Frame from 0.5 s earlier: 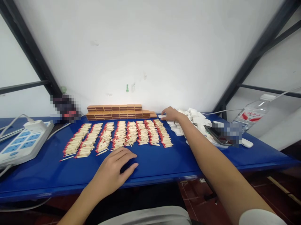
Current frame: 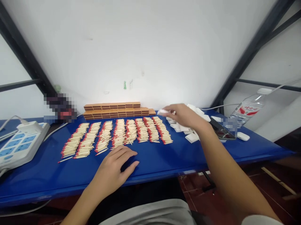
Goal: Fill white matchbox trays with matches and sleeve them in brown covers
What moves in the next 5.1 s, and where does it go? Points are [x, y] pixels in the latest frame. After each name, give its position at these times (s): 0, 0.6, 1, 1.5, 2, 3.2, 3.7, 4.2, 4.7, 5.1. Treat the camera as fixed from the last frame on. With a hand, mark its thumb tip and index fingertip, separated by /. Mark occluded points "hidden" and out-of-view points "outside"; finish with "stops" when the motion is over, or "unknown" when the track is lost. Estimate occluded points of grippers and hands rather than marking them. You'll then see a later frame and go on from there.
white matchbox tray: [164, 112] [148, 160] stops
small bunch of red-tipped matches: hidden hidden [168, 145] [169, 147] [168, 146] [147, 162] stops
left hand: [135, 162]/[138, 155] [144, 168]/[143, 154] [145, 165]/[144, 157] [143, 166]/[144, 157] stops
right hand: [162, 115]/[161, 116] [172, 144]/[170, 142] [171, 143]/[172, 146] [172, 145]/[175, 147] [171, 145]/[173, 146] [152, 159]/[153, 162] [172, 141]/[172, 143] [172, 143]/[174, 145] [174, 145]/[177, 148] [174, 146]/[177, 149]

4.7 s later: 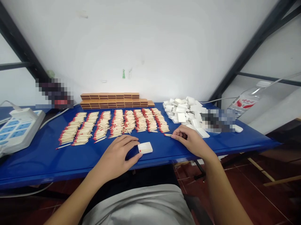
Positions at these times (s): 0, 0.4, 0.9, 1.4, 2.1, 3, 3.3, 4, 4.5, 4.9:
small bunch of red-tipped matches: [169, 135] [169, 136] [168, 135] [167, 135] [145, 149] hidden hidden hidden hidden hidden
small bunch of red-tipped matches: hidden hidden hidden hidden hidden [165, 132] [165, 133] [165, 134] [160, 136] [145, 148]
right hand: [171, 135]/[174, 138] [171, 135]/[173, 138] [170, 134]/[172, 137] [170, 134]/[173, 137] [148, 146]/[150, 147] [170, 132]/[169, 133] [169, 132]/[172, 134] [168, 132]/[170, 135] [163, 134]/[165, 138] [148, 146]/[150, 148]

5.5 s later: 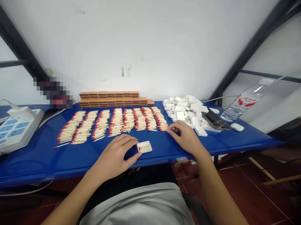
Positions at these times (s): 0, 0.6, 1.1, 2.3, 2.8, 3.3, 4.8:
small bunch of red-tipped matches: hidden hidden hidden hidden [165, 130] [165, 132] [147, 144]
right hand: [168, 130]/[168, 132] [168, 131]/[166, 131] [167, 130]/[166, 131] [157, 135]/[156, 137] [169, 129]/[168, 131] [169, 130]/[169, 132] [153, 141]/[154, 145]

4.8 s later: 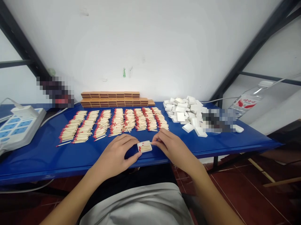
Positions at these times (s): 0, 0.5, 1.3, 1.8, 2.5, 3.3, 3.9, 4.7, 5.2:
small bunch of red-tipped matches: hidden hidden [164, 130] [165, 131] [145, 147] hidden hidden hidden hidden
small bunch of red-tipped matches: hidden hidden hidden hidden hidden [163, 129] [166, 131] [149, 143] hidden
right hand: [153, 142]/[154, 145] [170, 130]/[169, 131] [169, 130]/[167, 130] [169, 131]/[169, 133] [146, 143]/[147, 146] [167, 130]/[165, 130] [171, 132]/[170, 131] [156, 141]/[156, 144] [168, 129]/[166, 129]

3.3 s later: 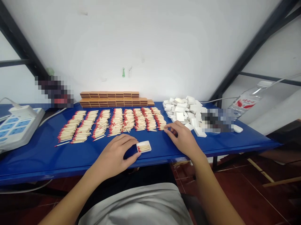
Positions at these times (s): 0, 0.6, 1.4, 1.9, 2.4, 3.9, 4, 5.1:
small bunch of red-tipped matches: [162, 129] [165, 131] [149, 143] hidden hidden hidden hidden hidden
right hand: [167, 130]/[164, 130] [170, 132]/[170, 131] [155, 141]/[155, 144] [167, 129]/[165, 130] [168, 130]/[167, 131] [166, 132]/[167, 135] [166, 132]/[167, 135] [167, 131]/[167, 132]

